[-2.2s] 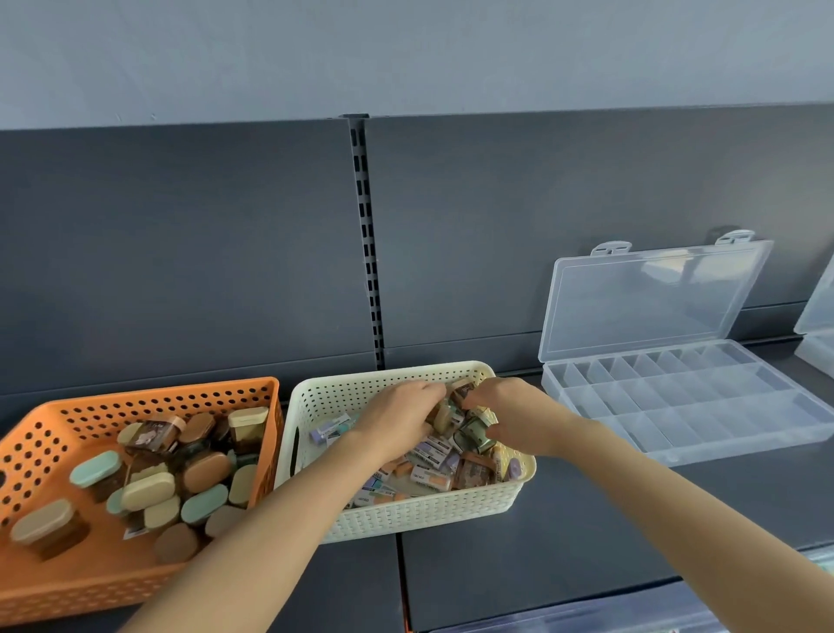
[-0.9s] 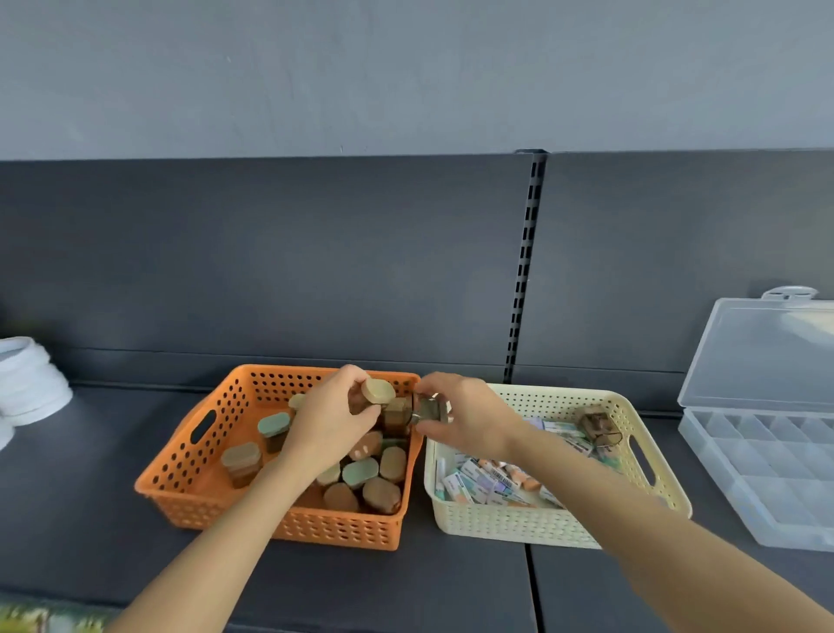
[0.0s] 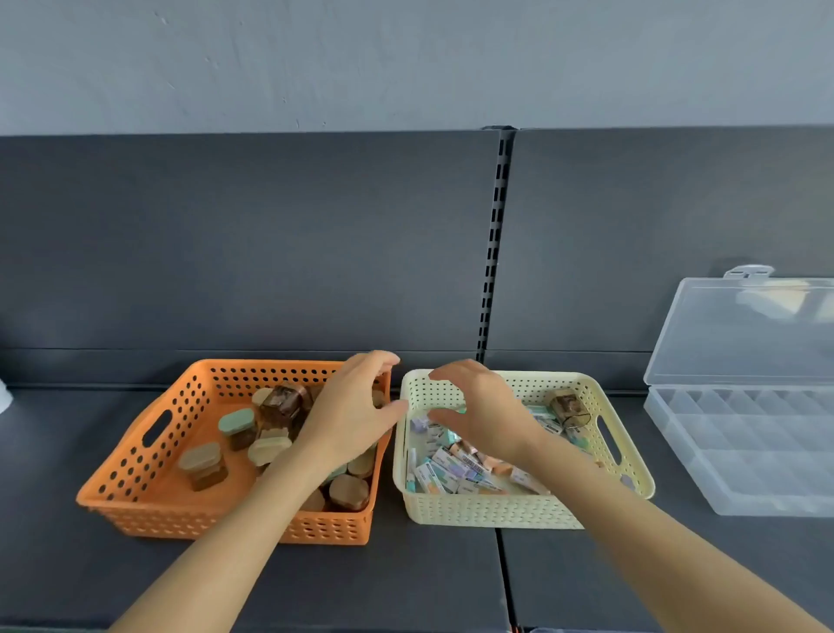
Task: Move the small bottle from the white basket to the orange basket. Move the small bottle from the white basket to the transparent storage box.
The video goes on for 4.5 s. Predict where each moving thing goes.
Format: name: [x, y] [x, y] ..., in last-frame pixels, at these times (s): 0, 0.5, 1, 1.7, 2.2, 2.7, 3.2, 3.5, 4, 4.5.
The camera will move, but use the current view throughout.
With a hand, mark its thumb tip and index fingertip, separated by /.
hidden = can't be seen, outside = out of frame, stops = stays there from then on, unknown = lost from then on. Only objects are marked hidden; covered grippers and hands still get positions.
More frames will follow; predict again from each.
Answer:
small translucent brown bottle: [568, 409] [568, 409] [572, 410] [598, 396] [602, 400] [576, 384] [407, 393] [361, 413] [352, 433] [344, 453]
small bottle with brown lid: [582, 481] [582, 481] [582, 481] [582, 479] [570, 480] [510, 393] [351, 381] [316, 406] [306, 412] [296, 417]
left hand: [405, 394]/[398, 351] [514, 415]/[512, 375] [540, 421]/[537, 388] [588, 492]/[583, 449] [573, 495]/[564, 469] [518, 409]/[517, 382] [353, 396]/[355, 363] [321, 420]/[318, 380] [387, 388]/[386, 356] [486, 476]/[488, 413]
right hand: [429, 405]/[428, 367] [578, 409]/[573, 377] [568, 425]/[558, 395] [583, 410]/[585, 374] [587, 413]/[592, 375] [561, 402]/[564, 366] [395, 405]/[393, 367] [347, 430]/[346, 382] [452, 407]/[448, 368] [537, 472]/[525, 435]

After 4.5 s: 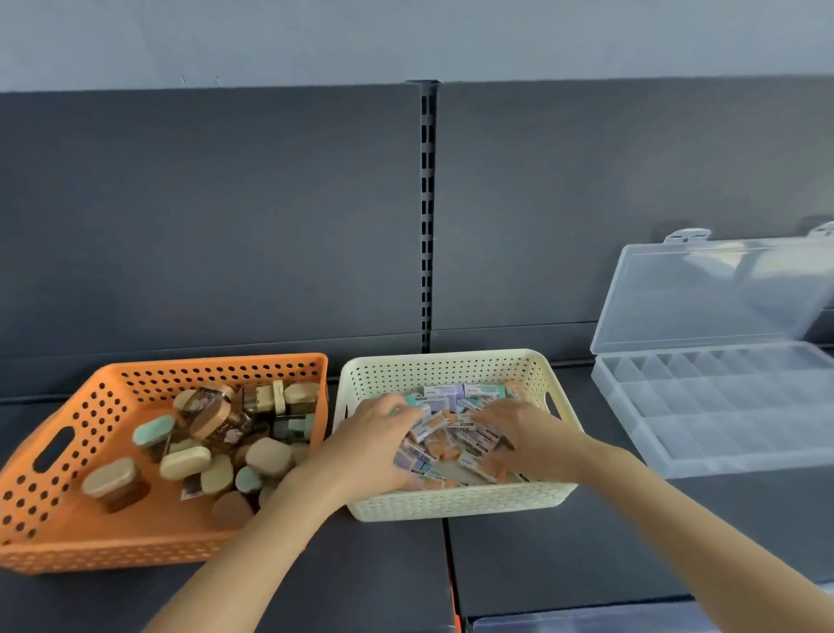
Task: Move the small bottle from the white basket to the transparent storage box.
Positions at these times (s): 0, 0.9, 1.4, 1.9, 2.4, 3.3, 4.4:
small purple labeled tube: hidden hidden hidden hidden hidden [526, 388] [656, 376]
small orange labeled tube: hidden hidden hidden hidden hidden [532, 417] [667, 407]
left hand: [427, 467]/[429, 399] [454, 489]/[453, 410] [441, 471]/[449, 424] [446, 455]/[439, 433] [472, 474]/[450, 437] [462, 493]/[485, 475] [536, 391]/[539, 392]
right hand: [480, 456]/[469, 418] [484, 457]/[473, 412] [486, 454]/[466, 393] [465, 468]/[458, 422] [481, 446]/[474, 434] [524, 409]/[516, 411] [649, 386]/[652, 387]

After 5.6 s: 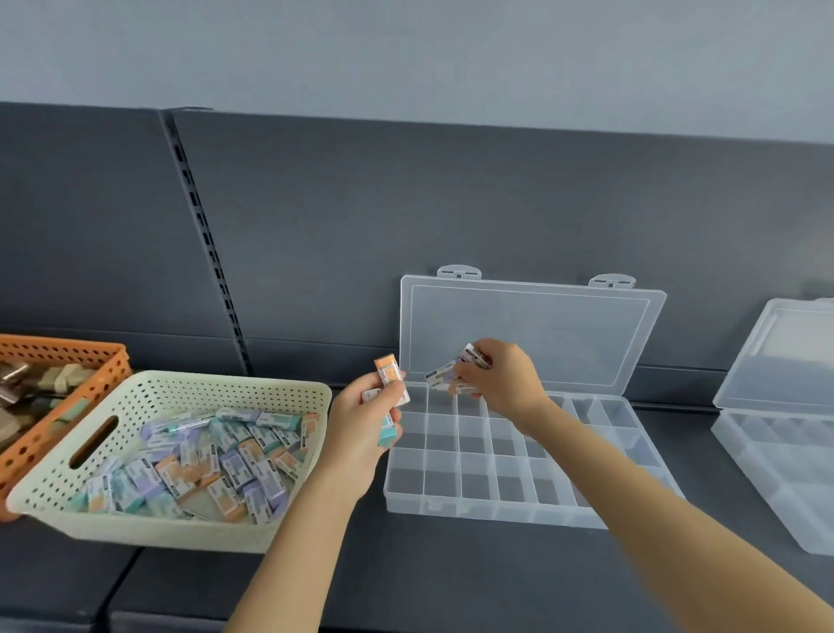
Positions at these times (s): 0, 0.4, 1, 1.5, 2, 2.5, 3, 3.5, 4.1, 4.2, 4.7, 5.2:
small purple labeled tube: [440, 373] [414, 379] [414, 387] stops
small orange labeled tube: [463, 369] [423, 358] [411, 367] [426, 359] [455, 371] [456, 389] [439, 387] [437, 403] [440, 399] [438, 400] [436, 399] [435, 389]
small orange labeled tube: [391, 378] [381, 393] [376, 393] [373, 396] [375, 393] [376, 393] [376, 390] [376, 388] [377, 389] [376, 388] [376, 389] [389, 390]
small teal labeled tubes: [386, 428] [384, 441] [376, 440] [374, 443] [375, 441] [373, 441] [373, 439] [375, 437] [375, 437] [375, 438] [375, 439] [380, 441]
left hand: [399, 380]/[400, 372] [390, 391]/[391, 390] [384, 395]/[384, 389] [382, 400]/[383, 398] [384, 396]/[387, 394] [384, 396]/[385, 396] [387, 395]/[387, 393] [387, 393]/[386, 392] [385, 392]/[384, 388] [386, 391]/[383, 385] [385, 391]/[382, 385] [400, 394]/[401, 392]
right hand: [459, 366]/[461, 371] [418, 358]/[421, 358] [418, 367]/[420, 366] [424, 367]/[435, 374] [449, 364]/[443, 361] [452, 375]/[457, 366] [441, 365]/[444, 367] [442, 378]/[439, 388] [449, 380]/[438, 371] [438, 379]/[433, 371] [445, 386]/[441, 384] [427, 365]/[422, 352]

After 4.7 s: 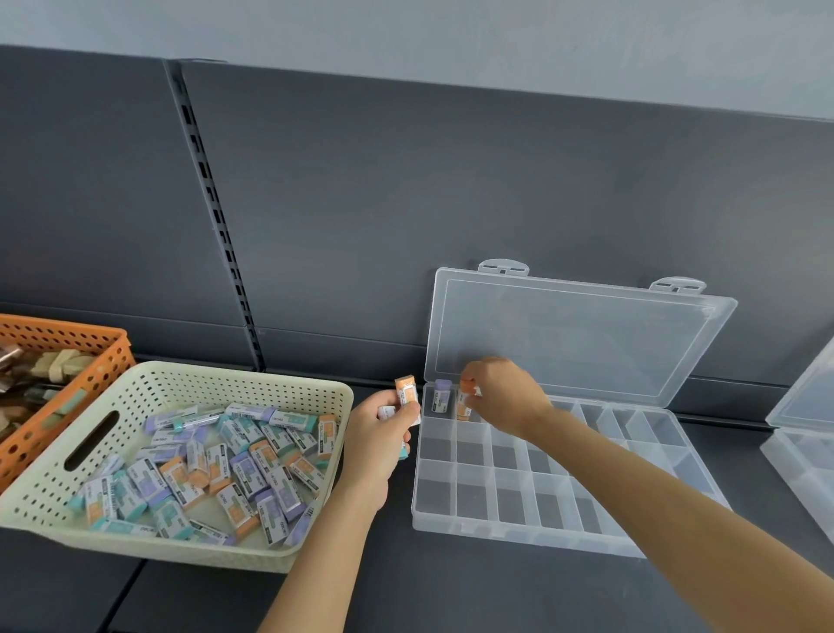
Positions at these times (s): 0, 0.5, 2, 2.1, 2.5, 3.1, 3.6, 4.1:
small orange labeled tube: [408, 397] [422, 400] [496, 402] stops
small teal labeled tubes: [403, 449] [410, 454] [435, 430] [446, 432] [479, 432] [498, 441] [522, 416] [532, 406]
left hand: [414, 396]/[411, 389] [432, 402]/[433, 399] [469, 422]/[455, 379] [484, 426]/[456, 368] [521, 451]/[471, 349] [502, 454]/[484, 377] [515, 445]/[508, 360] [485, 443]/[486, 388]
right hand: [476, 390]/[470, 387] [462, 369]/[456, 353] [507, 381]/[501, 378] [493, 387]/[490, 392] [485, 429]/[480, 417] [506, 423]/[510, 414] [519, 425]/[520, 403] [533, 401]/[530, 388]

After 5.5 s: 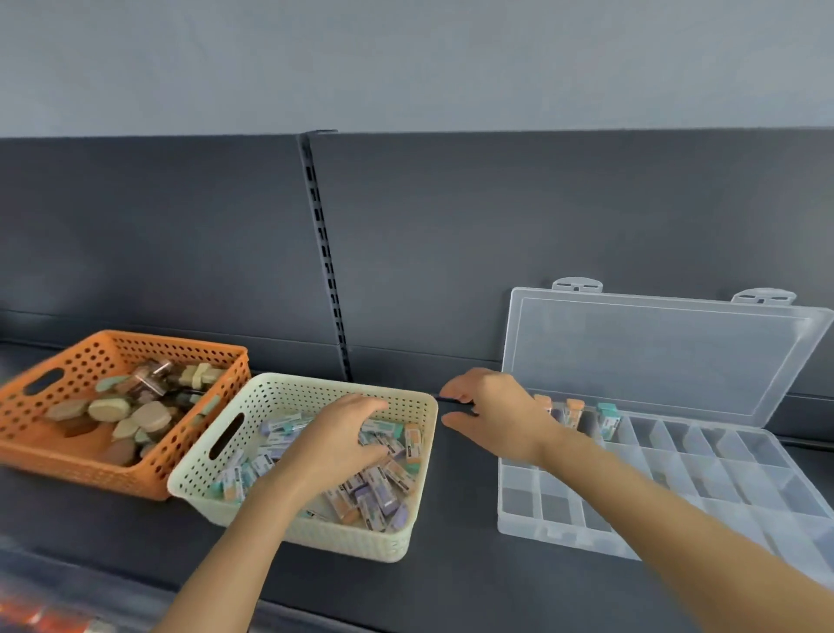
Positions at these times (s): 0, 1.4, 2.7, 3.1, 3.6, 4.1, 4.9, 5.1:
small purple labeled tube: hidden hidden [386, 383] [434, 386] [505, 403] [600, 424] [516, 410] [517, 413]
small orange labeled tube: hidden hidden [318, 455] [332, 427] [432, 386] [514, 387] [489, 401] [494, 405]
small orange labeled tube: hidden hidden [405, 382] [456, 401] [538, 423] hidden hidden hidden
small orange labeled tube: hidden hidden hidden [320, 431] [423, 409] [461, 425] hidden hidden
left hand: [390, 442]/[392, 391] [314, 488]/[329, 442] [318, 467]/[330, 424] [333, 434]/[342, 404] [429, 390]/[444, 379] [496, 390]/[498, 386] [475, 396]/[481, 383] [479, 401]/[484, 387]
right hand: [444, 409]/[449, 407] [362, 494]/[370, 465] [397, 402]/[377, 402] [439, 377]/[416, 403] [512, 396]/[504, 410] [604, 428]/[591, 424] [522, 400]/[515, 390] [517, 397]/[512, 383]

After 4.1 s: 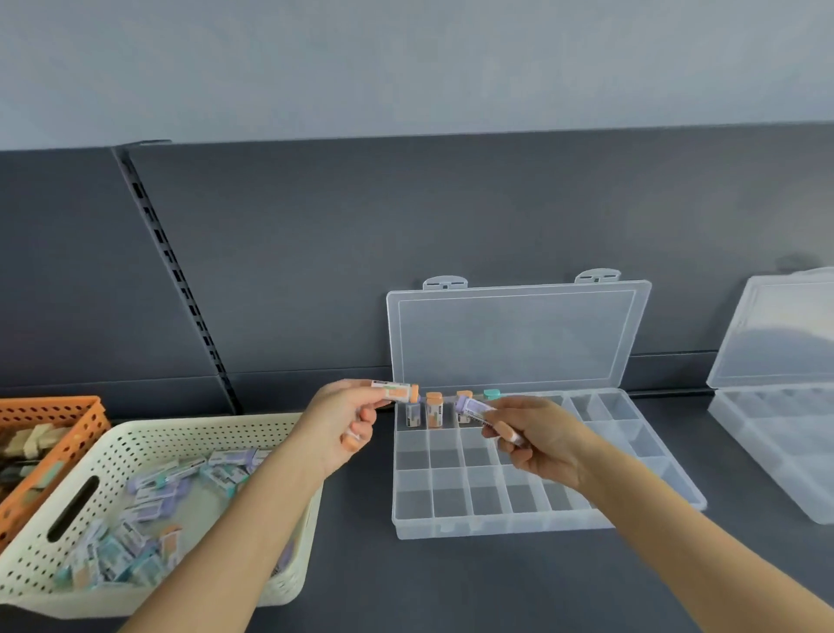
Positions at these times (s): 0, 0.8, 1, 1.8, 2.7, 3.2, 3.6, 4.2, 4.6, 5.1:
small purple labeled tube: [481, 412] [413, 411] stops
small orange labeled tube: [396, 392] [376, 411] [381, 415] [409, 440] stops
small orange labeled tube: hidden hidden hidden [452, 417] [444, 440] stops
small orange labeled tube: [352, 439] hidden hidden hidden [371, 433] [390, 434] [447, 421] [471, 439] stops
left hand: [384, 396]/[387, 392] [365, 405]/[370, 392] [369, 410]/[373, 396] [410, 425]/[412, 424] [381, 426]/[386, 395] [405, 435]/[393, 406] [463, 429]/[445, 375] [440, 442]/[431, 397] [412, 448]/[406, 407] [315, 469]/[311, 424]
right hand: [485, 416]/[475, 414] [418, 399]/[411, 391] [413, 398]/[408, 385] [451, 412]/[449, 411] [445, 424]/[437, 420] [443, 419]/[442, 404] [452, 412]/[450, 413] [481, 415]/[475, 426] [469, 419]/[464, 409] [367, 435]/[356, 405]

